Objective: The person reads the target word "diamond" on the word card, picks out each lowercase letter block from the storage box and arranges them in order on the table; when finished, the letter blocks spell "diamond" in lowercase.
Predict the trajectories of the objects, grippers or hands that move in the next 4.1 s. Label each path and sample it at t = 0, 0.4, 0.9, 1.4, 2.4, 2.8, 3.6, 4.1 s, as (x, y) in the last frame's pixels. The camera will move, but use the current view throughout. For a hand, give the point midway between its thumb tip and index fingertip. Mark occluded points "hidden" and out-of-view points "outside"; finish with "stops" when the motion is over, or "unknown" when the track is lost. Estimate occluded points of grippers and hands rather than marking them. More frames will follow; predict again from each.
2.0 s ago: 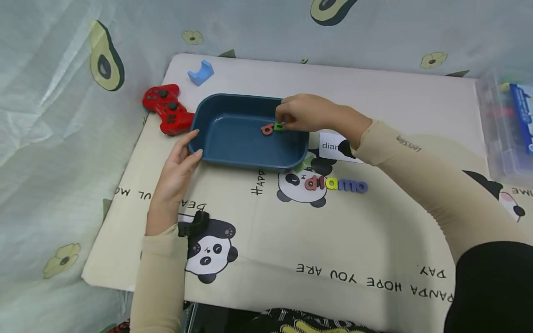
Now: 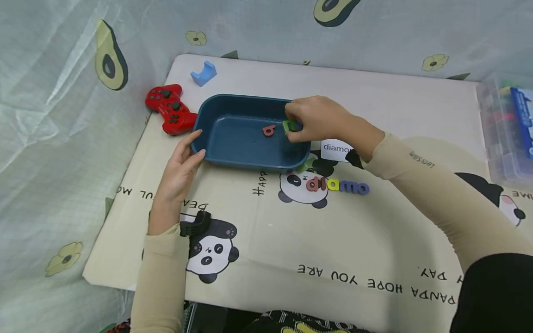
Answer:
green letter n block: (290, 127) (348, 138) (390, 185) (377, 188) (376, 188) (377, 187) (374, 191) (374, 191)
right hand: (289, 130) (347, 143) (389, 188) (375, 191) (372, 191) (370, 187) (302, 131) (267, 131)

